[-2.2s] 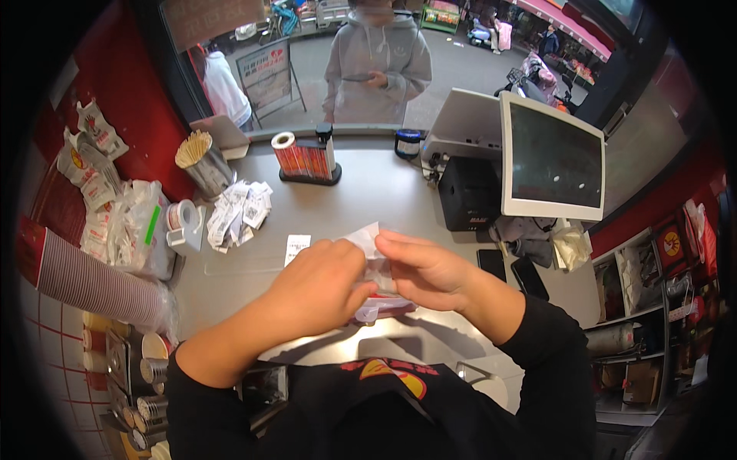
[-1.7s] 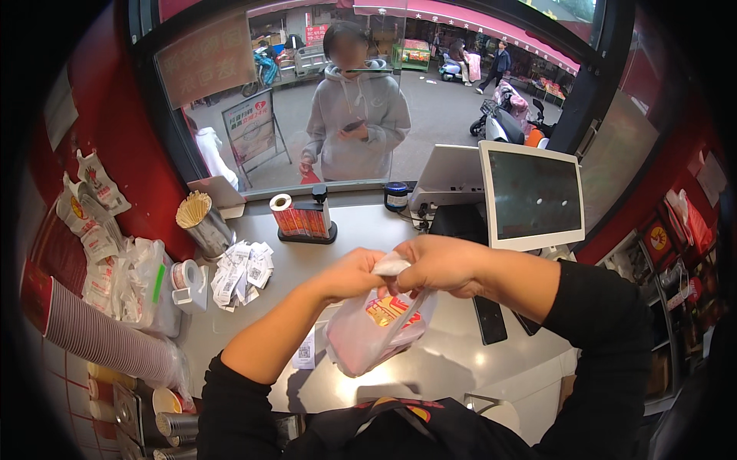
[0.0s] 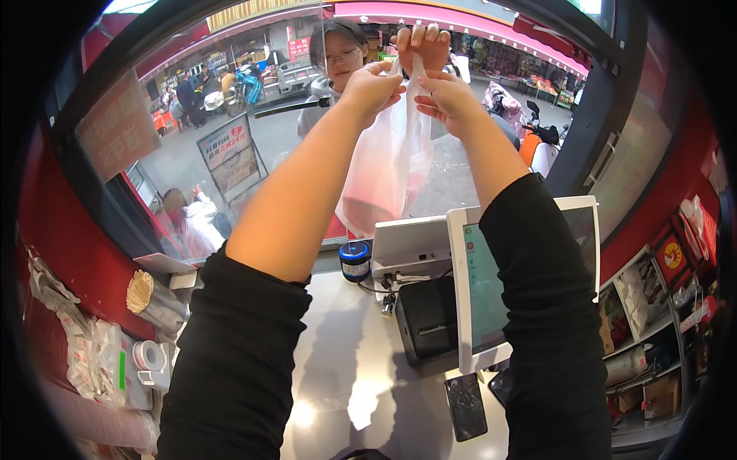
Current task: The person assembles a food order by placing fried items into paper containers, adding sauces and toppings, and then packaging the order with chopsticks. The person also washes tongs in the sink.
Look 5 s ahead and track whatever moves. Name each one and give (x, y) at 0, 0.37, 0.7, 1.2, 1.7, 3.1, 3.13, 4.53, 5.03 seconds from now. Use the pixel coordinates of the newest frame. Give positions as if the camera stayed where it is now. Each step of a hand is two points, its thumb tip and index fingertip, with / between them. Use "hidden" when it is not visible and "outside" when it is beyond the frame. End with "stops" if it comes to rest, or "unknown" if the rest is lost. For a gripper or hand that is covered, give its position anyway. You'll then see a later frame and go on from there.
white plastic bag with red food box: (386, 167) (361, 182) (361, 182) (361, 182) (361, 182) hidden hidden hidden hidden
long white paper receipt: (261, 423) (261, 423) (261, 423) (259, 411) (179, 360) hidden hidden hidden hidden
left hand: (402, 77)/(394, 71) (216, 266)/(215, 231) (248, 430)/(242, 426) (256, 422)/(259, 410) (167, 372)/(159, 347) unknown
right hand: (417, 74)/(420, 77) (474, 125)/(454, 98) (357, 454)/(344, 442) (307, 420)/(302, 406) (176, 332)/(195, 301) unknown

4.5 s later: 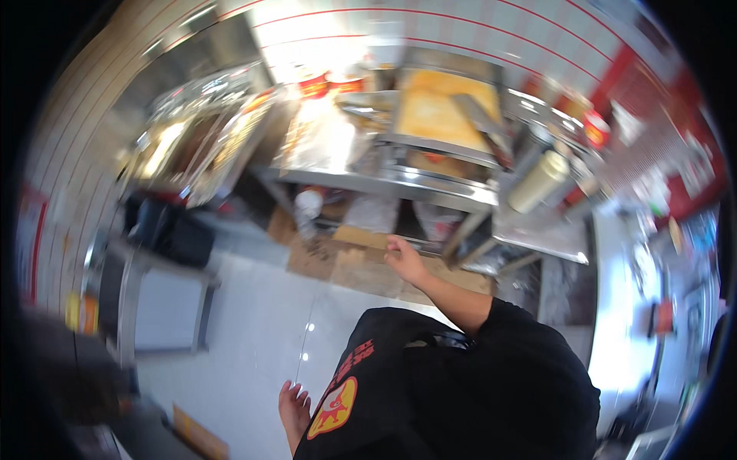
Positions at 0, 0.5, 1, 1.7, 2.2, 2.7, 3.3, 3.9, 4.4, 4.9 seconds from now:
cream sauce squeeze bottle: (537, 182) (536, 184) (534, 191) (545, 198) hidden hidden hidden hidden hidden hidden
yellow-and-black handled pliers: hidden hidden hidden hidden hidden (129, 308) (129, 308) (149, 311) (128, 294) (118, 287)
gray scrubbing cloth: hidden hidden hidden hidden hidden (102, 252) (102, 252) (102, 252) (108, 251) (109, 276)
metal faucet handle: hidden hidden hidden hidden hidden (84, 266) (96, 259) stops
left hand: (289, 389)/(288, 382) (299, 294)/(298, 284) (445, 235)/(444, 213) (359, 278)/(349, 259) (226, 337)/(231, 342) (152, 337)/(151, 342) (113, 317)/(114, 316) (150, 320)/(151, 322) (128, 299)/(130, 300) (118, 285)/(120, 287)
right hand: (386, 257)/(388, 237) (547, 170)/(571, 167) (533, 183)/(555, 180) (553, 188)/(575, 187) (359, 220)/(371, 214) (165, 252)/(166, 250) (104, 255)/(99, 252) (109, 257)/(108, 255) (112, 252)/(111, 248) (112, 276)/(113, 273)

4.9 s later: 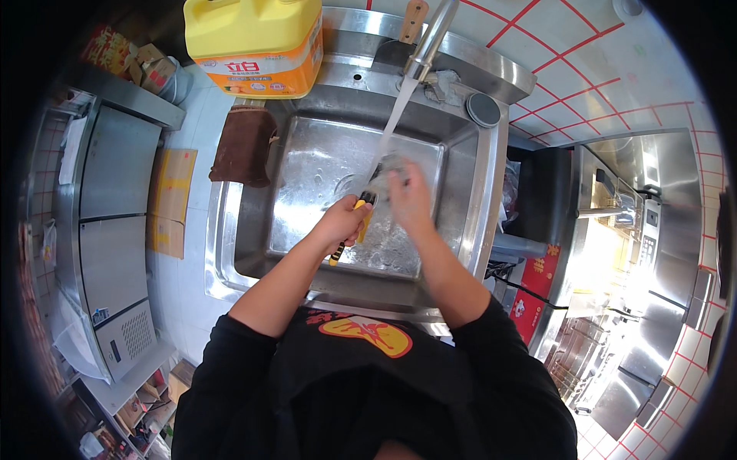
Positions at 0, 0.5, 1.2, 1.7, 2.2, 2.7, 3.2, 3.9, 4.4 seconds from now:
yellow-and-black handled pliers: (364, 207) (363, 210) (363, 202) (358, 200) (347, 195) (336, 199) (352, 191) (357, 185) (353, 191)
gray scrubbing cloth: (391, 175) (358, 181) (417, 135) (364, 166) (372, 163) (400, 161) (397, 152) (388, 161) (359, 175)
left hand: (369, 204)/(366, 215) (366, 211)/(355, 214) (359, 202)/(363, 215) (360, 205)/(359, 215) (354, 201)/(335, 211) (338, 202)/(326, 217) (353, 189)/(344, 198) (361, 191)/(343, 199) (358, 194)/(346, 195)
right hand: (390, 173)/(397, 165) (361, 163)/(372, 164) (427, 113)/(422, 120) (374, 181)/(360, 168) (373, 158)/(378, 157) (415, 146)/(395, 153) (386, 157)/(390, 139) (393, 138)/(398, 139) (358, 159)/(366, 155)

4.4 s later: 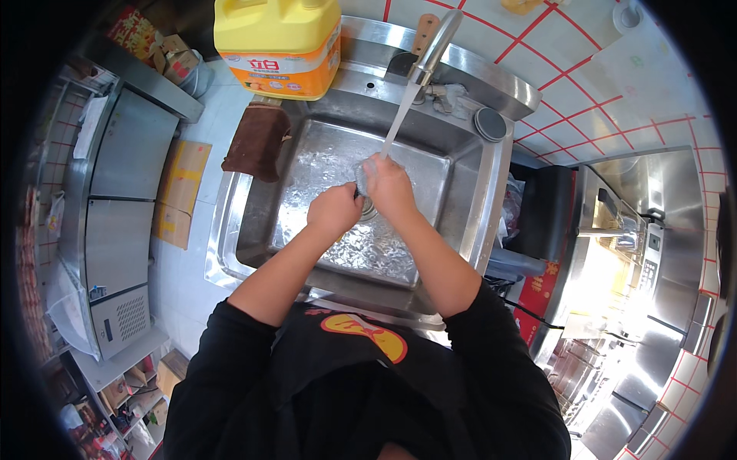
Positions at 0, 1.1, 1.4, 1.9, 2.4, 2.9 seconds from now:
yellow-and-black handled pliers: (357, 193) (352, 199) (357, 195) (361, 194) (377, 197) (369, 201)
gray scrubbing cloth: (364, 178) (403, 161) (390, 161) (472, 90) (471, 111) hidden
left hand: (362, 197)/(350, 197) (357, 201)/(341, 208) (362, 196)/(348, 206) (364, 196)/(349, 205) (378, 187)/(363, 203) (370, 193)/(357, 212)
right hand: (364, 163)/(373, 160) (412, 150)/(414, 145) (386, 161)/(384, 153) (466, 87)/(473, 83) (413, 146)/(406, 144) (465, 79)/(448, 81)

